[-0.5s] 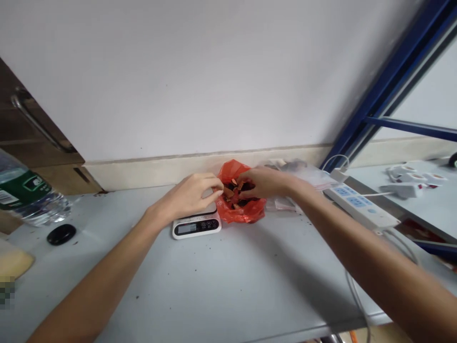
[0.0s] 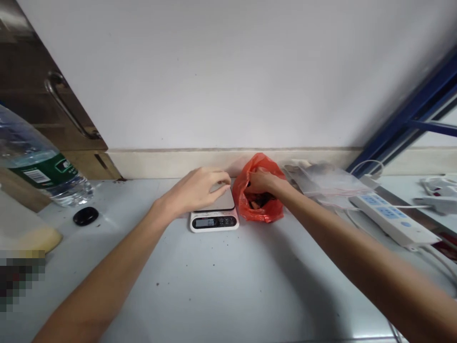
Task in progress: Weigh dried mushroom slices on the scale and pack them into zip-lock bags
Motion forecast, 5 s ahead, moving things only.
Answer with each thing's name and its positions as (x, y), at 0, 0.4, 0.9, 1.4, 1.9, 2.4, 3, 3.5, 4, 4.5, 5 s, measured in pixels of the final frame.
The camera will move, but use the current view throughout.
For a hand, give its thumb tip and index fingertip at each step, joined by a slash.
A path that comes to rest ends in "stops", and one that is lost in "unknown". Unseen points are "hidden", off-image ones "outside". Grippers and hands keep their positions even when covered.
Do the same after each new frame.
handful of dried mushroom slices: hidden hidden (260, 174) (217, 173) (209, 194) (213, 195) stops
single dried mushroom slice: hidden hidden hidden hidden hidden (220, 173) (230, 179) (235, 181) hidden hidden hidden
left hand: (225, 184)/(229, 191) (215, 181)/(218, 189) (210, 182)/(212, 189) (176, 198)/(181, 195) (178, 200)/(184, 194) (180, 201)/(186, 195) (175, 202)/(183, 195) (178, 205)/(182, 197) (181, 207)/(186, 200) stops

